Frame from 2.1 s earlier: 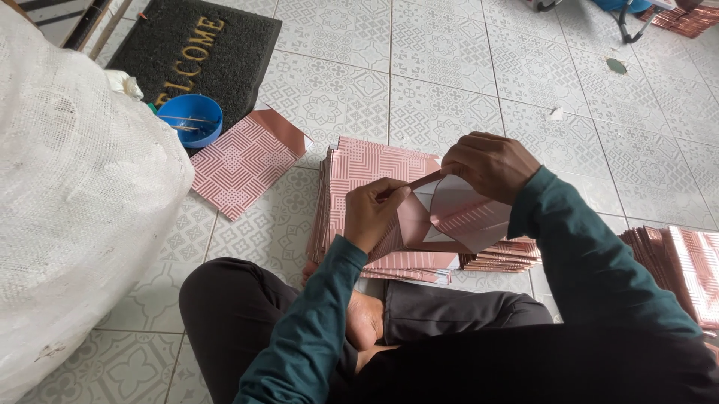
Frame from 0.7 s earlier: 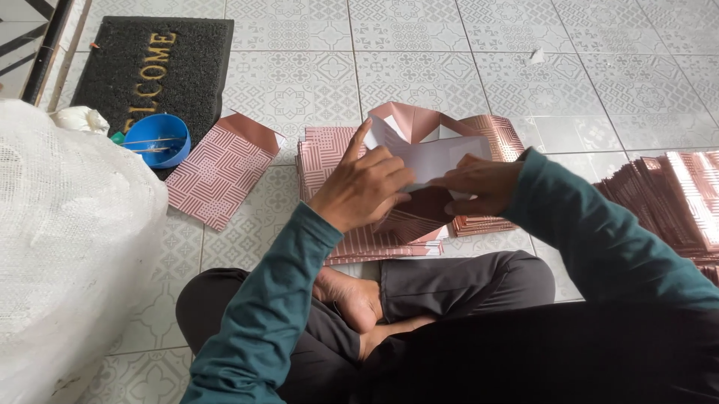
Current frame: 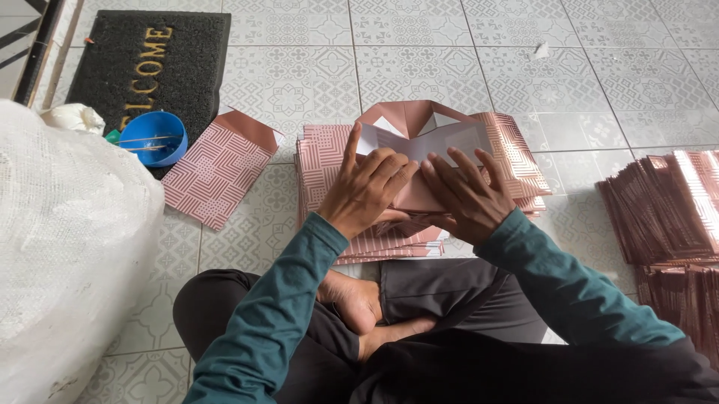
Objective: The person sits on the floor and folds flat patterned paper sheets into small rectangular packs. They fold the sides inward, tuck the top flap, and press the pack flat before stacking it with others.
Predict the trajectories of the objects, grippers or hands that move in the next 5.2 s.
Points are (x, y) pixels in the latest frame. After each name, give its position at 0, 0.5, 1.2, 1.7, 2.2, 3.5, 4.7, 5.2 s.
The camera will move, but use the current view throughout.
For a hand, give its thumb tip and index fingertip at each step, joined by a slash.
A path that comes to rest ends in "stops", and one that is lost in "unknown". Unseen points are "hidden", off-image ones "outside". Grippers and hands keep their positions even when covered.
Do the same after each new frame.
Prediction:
pink and copper patterned folded paper bag: (418, 163) (412, 157) (420, 161) (418, 159) (416, 159) (411, 163) (424, 207) (423, 207)
left hand: (408, 216)/(416, 165) (406, 209)/(410, 181) (409, 204)/(414, 200) (404, 207)/(408, 205) (390, 208)/(396, 205) (388, 186)/(353, 145) (378, 181)/(387, 174) (377, 177)/(386, 173)
right hand: (418, 226)/(420, 168) (425, 215)/(427, 188) (420, 213)/(418, 201) (452, 213)/(441, 209) (435, 206)/(429, 198) (427, 221)/(427, 213) (404, 165)/(404, 151) (404, 156)/(408, 153)

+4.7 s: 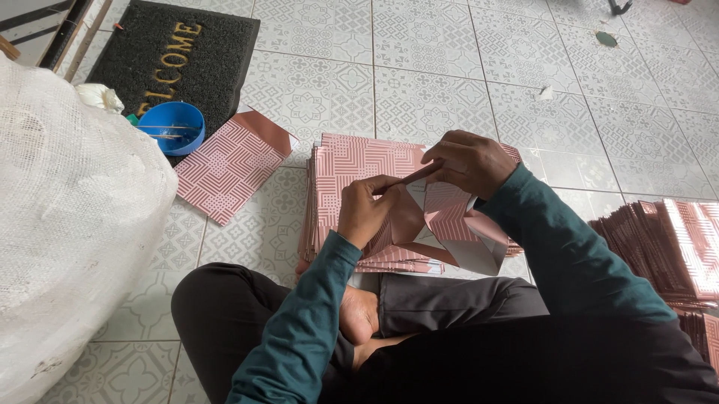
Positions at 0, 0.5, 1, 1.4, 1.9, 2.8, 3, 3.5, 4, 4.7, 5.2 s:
pink and copper patterned folded paper bag: (440, 219) (439, 218) (438, 222) (433, 177) (385, 159) (383, 195) (391, 200) stops
left hand: (398, 190)/(407, 184) (399, 186)/(408, 183) (397, 186)/(406, 183) (376, 169)/(382, 166) (412, 205)/(414, 205) (354, 245)/(359, 218) (352, 241)/(363, 222) (351, 241)/(356, 232) (355, 243)/(358, 234) (360, 234)/(355, 231) (361, 220)/(350, 227)
right hand: (426, 177)/(427, 164) (427, 168)/(431, 166) (426, 163)/(429, 165) (487, 142)/(485, 138) (414, 209)/(417, 181) (428, 226)/(421, 202) (430, 231)/(424, 209) (422, 230)/(418, 220) (418, 233)/(418, 226) (417, 228)/(420, 225) (424, 219)/(426, 220)

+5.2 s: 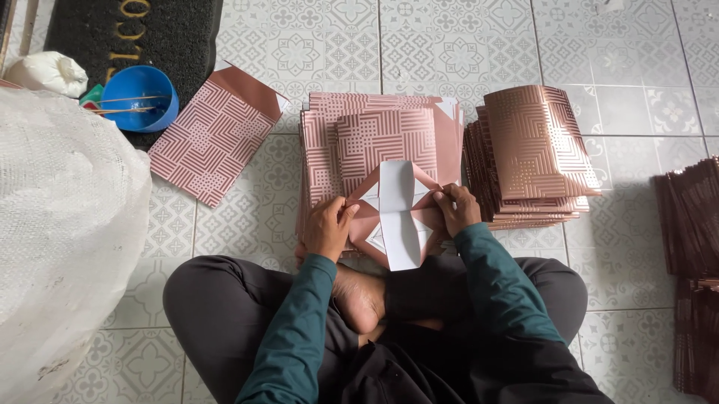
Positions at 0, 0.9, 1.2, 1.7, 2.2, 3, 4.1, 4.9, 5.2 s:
pink and copper patterned folded paper bag: (390, 180) (387, 174) (387, 173) (386, 173) (386, 175) (388, 177) (386, 174) (386, 178) (388, 159)
left hand: (356, 204)/(345, 212) (383, 221)/(365, 194) (381, 220)/(369, 193) (379, 223)/(375, 195) (379, 225)/(378, 197) (358, 194)/(359, 179) (377, 237)/(372, 219) (379, 237)/(376, 208) (379, 217)/(378, 189)
right hand: (436, 194)/(439, 194) (409, 221)/(415, 192) (412, 225)/(414, 194) (410, 226)/(406, 206) (389, 237)/(382, 214) (422, 192)/(424, 162) (361, 226)/(362, 201) (423, 212)/(420, 188) (413, 198)/(413, 179)

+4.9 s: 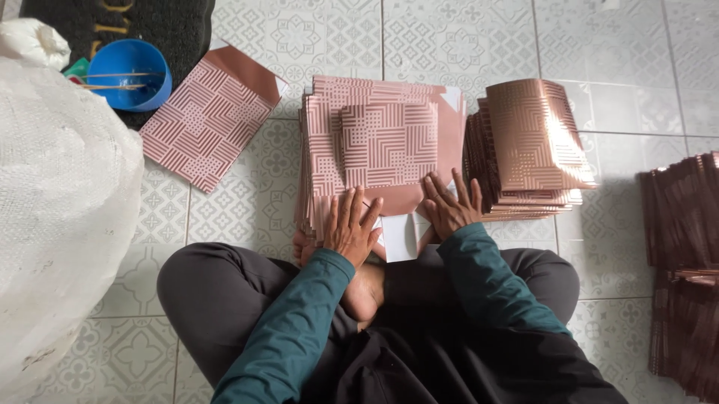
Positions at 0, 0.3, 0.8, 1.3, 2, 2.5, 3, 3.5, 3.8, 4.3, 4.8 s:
pink and copper patterned folded paper bag: (391, 168) (393, 149) (392, 153) (395, 150) (394, 146) stops
left hand: (383, 227)/(382, 198) (383, 207)/(383, 179) (384, 238)/(386, 190) (376, 227)/(391, 201) (380, 192)/(383, 185) (392, 187)/(395, 184) (393, 178)/(413, 179) (394, 180)/(416, 179) (393, 179)/(411, 180) (393, 180)/(409, 181) (384, 182)/(399, 175)
right hand: (427, 204)/(424, 179) (416, 189)/(417, 170) (418, 238)/(404, 200) (420, 229)/(413, 210) (412, 191)/(419, 187) (357, 234)/(357, 222) (381, 229)/(377, 222) (445, 223)/(442, 212) (431, 206)/(429, 195) (445, 224)/(441, 210) (403, 197)/(415, 171)

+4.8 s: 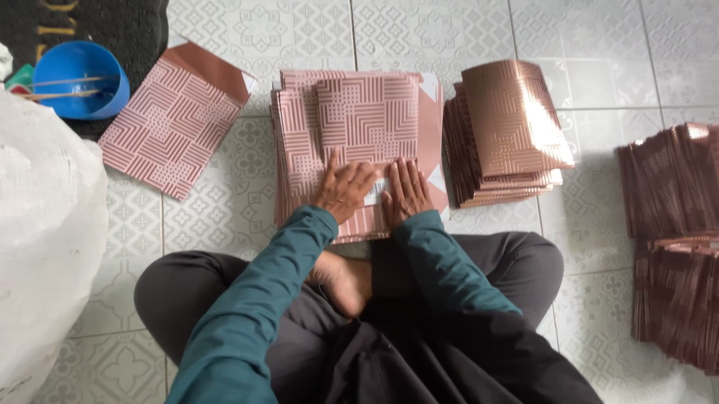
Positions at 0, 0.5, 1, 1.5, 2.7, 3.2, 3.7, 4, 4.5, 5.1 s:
pink and copper patterned folded paper bag: (368, 138) (368, 140) (369, 141) (367, 137) (494, 58) (488, 130) (479, 133) (488, 130) (512, 121) (515, 116)
left hand: (362, 180)/(376, 171) (322, 226)/(328, 210) (349, 191)/(334, 171) (357, 197)/(348, 180) (488, 127)/(457, 91) (494, 167)/(489, 143) (503, 180)/(489, 144) (499, 191)/(490, 148) (449, 177)/(432, 139) (322, 196)/(280, 186)
right hand: (383, 193)/(392, 165) (383, 195)/(390, 164) (386, 195)/(392, 164) (382, 189)/(393, 163) (566, 95)/(595, 67) (531, 148)/(541, 134) (517, 154)/(535, 134) (530, 150)/(547, 128) (539, 146)/(562, 127) (413, 176)/(444, 148)

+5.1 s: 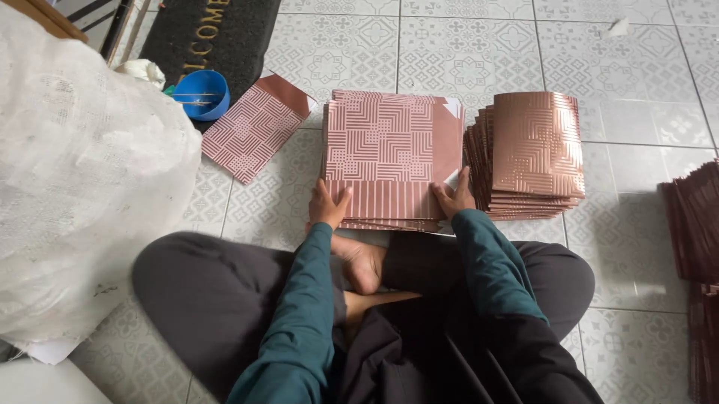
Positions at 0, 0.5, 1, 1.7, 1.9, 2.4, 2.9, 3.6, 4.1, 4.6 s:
pink patterned paper bag with brown flap: (255, 128) (255, 128) (255, 128) (255, 128) (255, 128) (255, 128) (255, 128) (240, 128) (228, 131) (213, 308)
left hand: (352, 190)/(321, 180) (348, 189)/(318, 180) (346, 187)/(315, 179) (349, 191)/(321, 192) (353, 190)/(329, 190) (361, 192)/(331, 165) (360, 187)/(334, 162) (234, 166)/(228, 179) (214, 172)/(207, 168) (238, 35)/(216, 33)
right hand: (433, 183)/(466, 164) (427, 183)/(462, 165) (427, 185)/(459, 169) (429, 196)/(457, 175) (430, 204)/(461, 184) (439, 208)/(472, 187) (450, 205)/(475, 189) (465, 198)/(475, 190) stops

